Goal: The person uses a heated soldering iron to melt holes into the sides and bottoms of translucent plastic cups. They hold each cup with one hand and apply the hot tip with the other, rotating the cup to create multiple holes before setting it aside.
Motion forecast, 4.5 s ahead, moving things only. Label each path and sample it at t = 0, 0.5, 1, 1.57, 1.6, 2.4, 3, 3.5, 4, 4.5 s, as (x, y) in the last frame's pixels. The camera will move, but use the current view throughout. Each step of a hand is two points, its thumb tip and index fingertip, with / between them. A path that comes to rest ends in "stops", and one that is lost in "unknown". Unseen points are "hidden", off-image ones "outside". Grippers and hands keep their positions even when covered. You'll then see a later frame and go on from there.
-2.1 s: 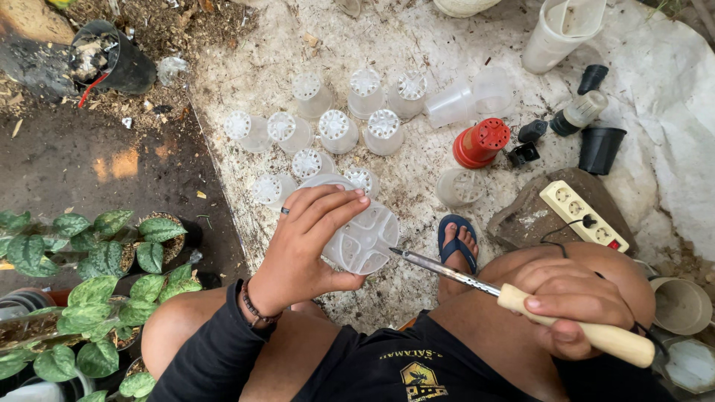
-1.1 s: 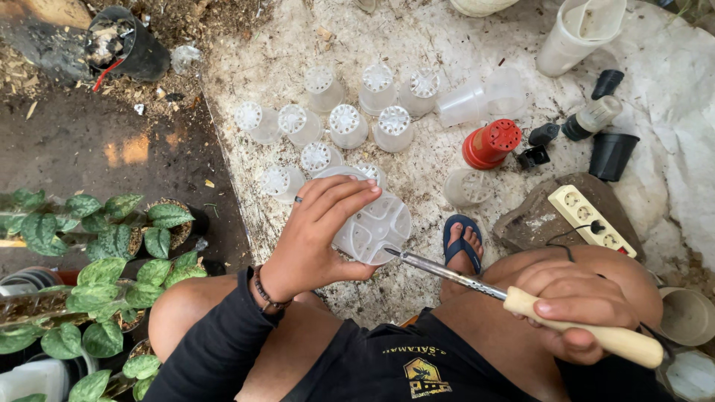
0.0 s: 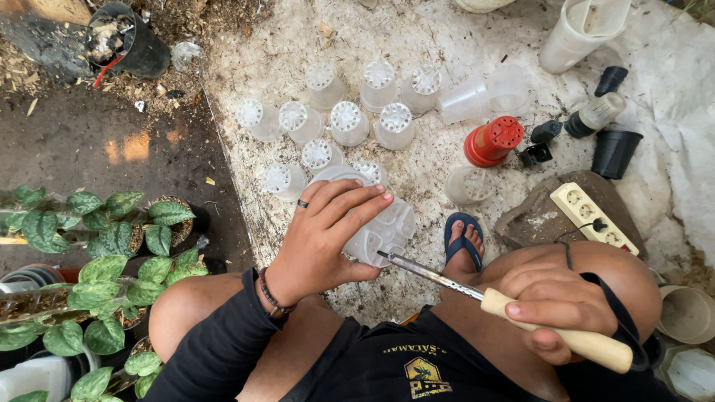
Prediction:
soldering iron with wooden handle: (500, 305) (516, 305) (500, 300) (516, 296) (513, 296) (504, 299) (507, 303) (515, 293) (507, 297) (511, 298)
left hand: (372, 272)/(388, 197) (369, 268)/(388, 195) (372, 274)/(396, 203) (373, 276)/(393, 196) (373, 277)/(393, 196) (373, 281)/(399, 209) (370, 280)/(396, 209) (371, 273)/(387, 209) (373, 274)/(386, 219) (372, 274)/(385, 220)
right hand: (543, 333)/(520, 307) (577, 338)/(538, 309) (547, 334)/(522, 304) (581, 334)/(541, 299) (578, 332)/(540, 298) (547, 325)/(527, 301) (558, 341)/(532, 309) (564, 322)/(541, 297) (549, 330)/(530, 302) (552, 327)/(534, 302)

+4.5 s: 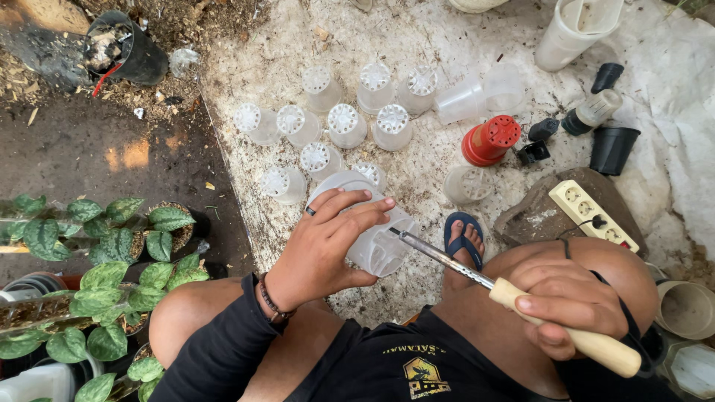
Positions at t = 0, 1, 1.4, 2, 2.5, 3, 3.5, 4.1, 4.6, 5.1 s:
soldering iron with wooden handle: (509, 296) (536, 295) (534, 295) (535, 291) (530, 291) (525, 294) (521, 290) (527, 292) (518, 294) (519, 294)
right hand: (551, 325)/(532, 300) (582, 322)/(570, 298) (593, 322)/(570, 295) (569, 316)/(566, 290) (577, 319)/(558, 291) (569, 321)/(549, 299) (562, 317)/(544, 294) (554, 316)/(549, 295) (561, 321)/(538, 299) (561, 322)/(541, 299)

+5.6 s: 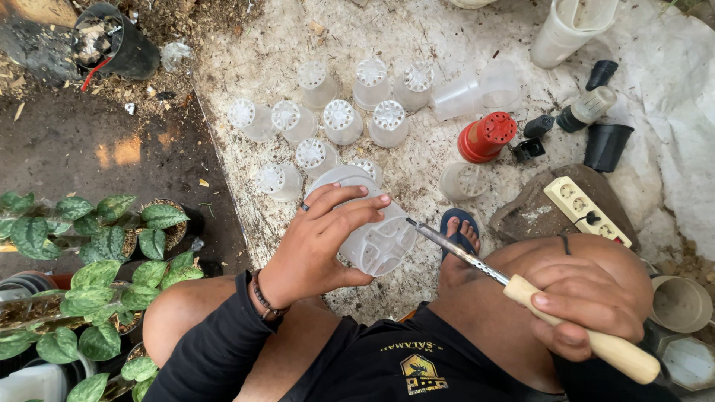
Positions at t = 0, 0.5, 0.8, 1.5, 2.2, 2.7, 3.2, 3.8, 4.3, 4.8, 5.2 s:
soldering iron with wooden handle: (524, 293) (515, 308) (503, 312) (496, 306) (489, 306) (487, 309) (492, 306) (554, 289) (542, 291) (537, 290) (535, 290)
left hand: (365, 276)/(376, 217) (369, 273)/(373, 204) (369, 268)/(373, 200) (369, 265)/(373, 196) (368, 267)/(375, 200) (367, 266)/(373, 198) (367, 265)/(375, 198) (374, 257)/(352, 187) (367, 255)/(337, 173) stops
right hand: (566, 320)/(557, 296) (584, 345)/(542, 311) (561, 342)/(525, 312) (554, 333)/(517, 308) (540, 338)/(508, 309) (539, 345)/(503, 308) (530, 324)/(512, 305) (639, 335)/(599, 291) (628, 337)/(585, 293) (619, 335)/(576, 292) (614, 337)/(575, 293)

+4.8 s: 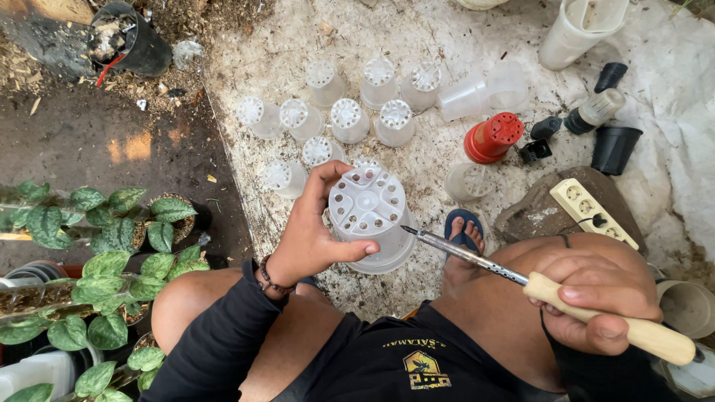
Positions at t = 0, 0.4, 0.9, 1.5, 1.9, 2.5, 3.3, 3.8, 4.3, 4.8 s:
soldering iron with wooden handle: (544, 289) (542, 290) (539, 288) (534, 284) (530, 284) (548, 288) (527, 287) stops
left hand: (375, 249)/(349, 169) (376, 248)/(349, 169) (377, 248)/(349, 170) (378, 246)/(347, 170) (379, 248)/(347, 171) (356, 227)/(332, 161) (352, 221)/(331, 159) (350, 221)/(330, 158) (354, 223)/(332, 159) (357, 225)/(334, 160)
right hand: (628, 336)/(584, 293) (622, 337)/(583, 293) (613, 326)/(573, 287) (599, 320)/(565, 287) (593, 322)/(558, 286) (633, 335)/(591, 289) (592, 318)/(556, 287) (587, 317)/(555, 290) (591, 323)/(552, 291) (585, 321)/(552, 293)

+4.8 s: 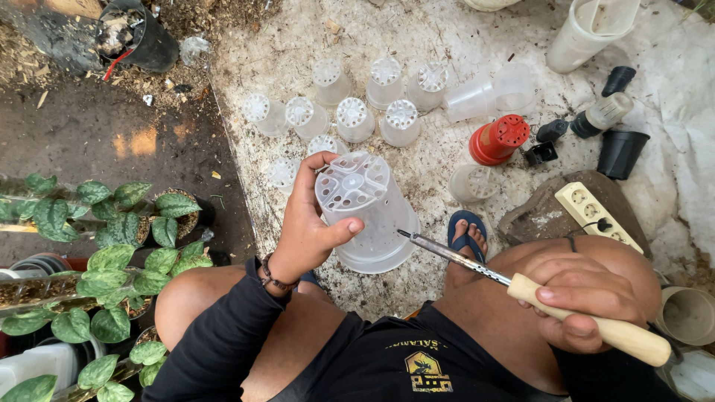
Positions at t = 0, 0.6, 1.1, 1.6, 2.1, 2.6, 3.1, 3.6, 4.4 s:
large translucent plastic cup: (366, 213) (367, 213) (368, 213) (364, 209) (372, 205) (392, 201) (384, 196) (373, 190) (371, 187)
soldering iron with wooden handle: (526, 290) (524, 288) (518, 286) (602, 257) (567, 209) (560, 205) (560, 239) (531, 262) (528, 259)
left hand: (361, 223)/(339, 158) (363, 224)/(338, 159) (367, 227)/(341, 160) (333, 202)/(333, 152) (329, 182)/(377, 165) (372, 203)/(369, 162) (374, 200)/(363, 156) (389, 214)/(340, 150) (391, 214)/(334, 151)
right hand: (591, 323)/(557, 295) (585, 319)/(549, 290) (563, 312)/(541, 283) (697, 301)/(637, 259) (609, 258)/(584, 226) (600, 256)/(578, 223) (620, 282)/(581, 250) (592, 302)/(564, 262) (585, 302)/(557, 257)

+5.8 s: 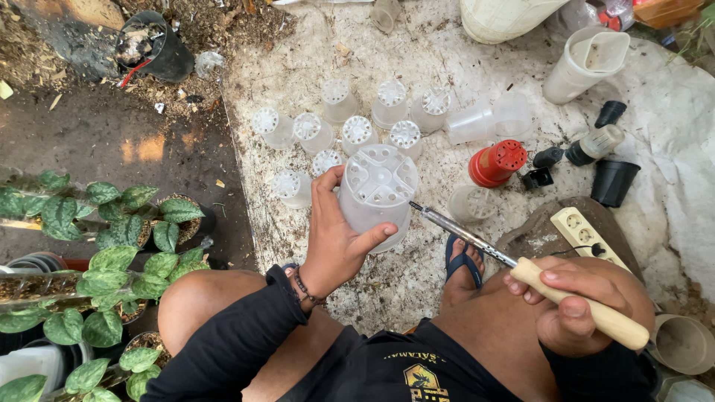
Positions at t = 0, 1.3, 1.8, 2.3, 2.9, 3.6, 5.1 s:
soldering iron with wooden handle: (530, 274) (541, 281) (514, 279) (510, 279) (510, 278) (507, 277) (553, 244)
left hand: (397, 228)/(341, 167) (375, 205)/(333, 161) (373, 203)/(337, 160) (374, 206)/(339, 161) (376, 206)/(339, 161) (378, 208)/(340, 162) (359, 194)/(344, 166)
right hand: (578, 303)/(552, 274) (598, 312)/(570, 277) (555, 302)/(536, 276) (554, 307)/(530, 279) (550, 298)/(528, 276) (546, 299)/(526, 276) (596, 292)/(577, 259)

